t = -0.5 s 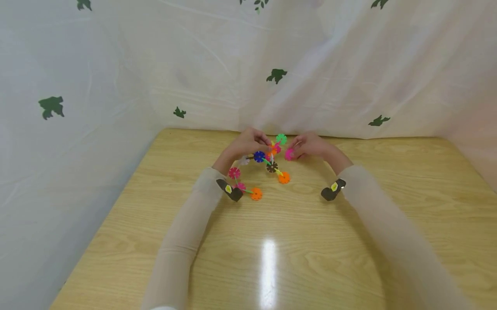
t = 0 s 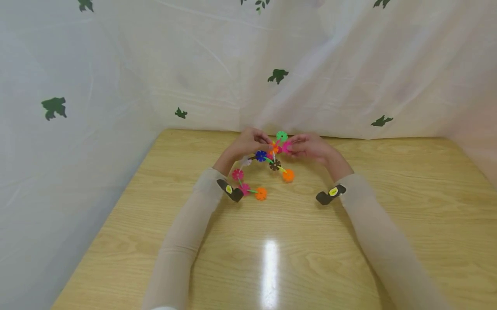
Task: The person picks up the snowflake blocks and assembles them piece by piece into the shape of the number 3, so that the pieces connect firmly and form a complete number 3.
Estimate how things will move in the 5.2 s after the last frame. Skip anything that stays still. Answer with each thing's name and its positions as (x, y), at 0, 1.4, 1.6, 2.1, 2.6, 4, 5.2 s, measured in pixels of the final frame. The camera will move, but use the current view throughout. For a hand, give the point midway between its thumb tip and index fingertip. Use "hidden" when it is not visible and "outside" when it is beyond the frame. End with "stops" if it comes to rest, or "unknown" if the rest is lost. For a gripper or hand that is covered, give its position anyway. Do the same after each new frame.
multicolored snowflake block assembly: (262, 157) (262, 159) (262, 159) (261, 161) (258, 165) (252, 161) (253, 162)
pink snowflake block: (287, 147) (293, 137) (293, 136) (290, 137) (286, 138) stops
left hand: (272, 147) (275, 147) (275, 145) (275, 142) (276, 140) stops
right hand: (287, 146) (293, 137) (293, 137) (290, 137) (287, 139) stops

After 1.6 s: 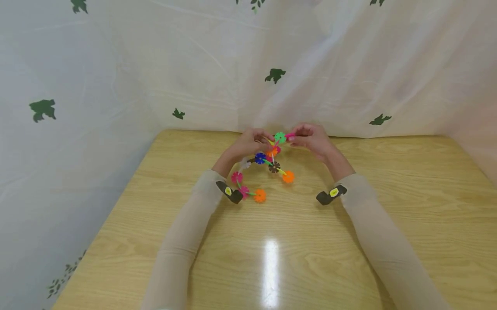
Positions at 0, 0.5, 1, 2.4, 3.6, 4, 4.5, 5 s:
multicolored snowflake block assembly: (260, 159) (259, 161) (256, 165) (250, 161) stops
green snowflake block: (280, 138) (278, 139) (275, 141) (273, 140) (273, 141) (273, 141) (270, 141) (268, 140)
pink snowflake block: (290, 136) (288, 136) (284, 138) (283, 138) (282, 138) (282, 139) (279, 139) (277, 138)
right hand: (291, 137) (288, 137) (284, 139) (283, 139) (281, 139) (281, 139) (281, 141) (284, 143)

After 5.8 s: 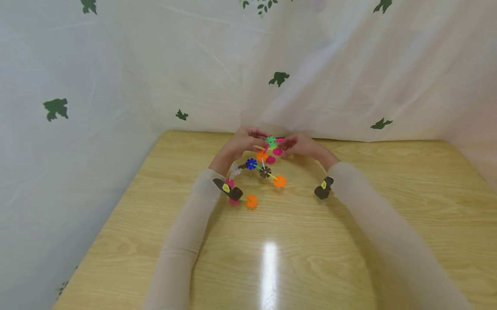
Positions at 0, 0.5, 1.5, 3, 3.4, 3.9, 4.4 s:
pink snowflake block: (277, 152) (277, 152) (290, 157) (294, 146) stops
right hand: (280, 151) (279, 152) (290, 154) (297, 144) stops

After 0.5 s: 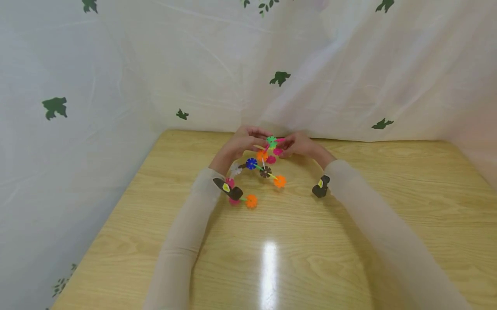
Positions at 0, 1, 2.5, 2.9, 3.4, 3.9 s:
pink snowflake block: (278, 152) (290, 157) (294, 146) stops
right hand: (279, 152) (291, 154) (298, 144) stops

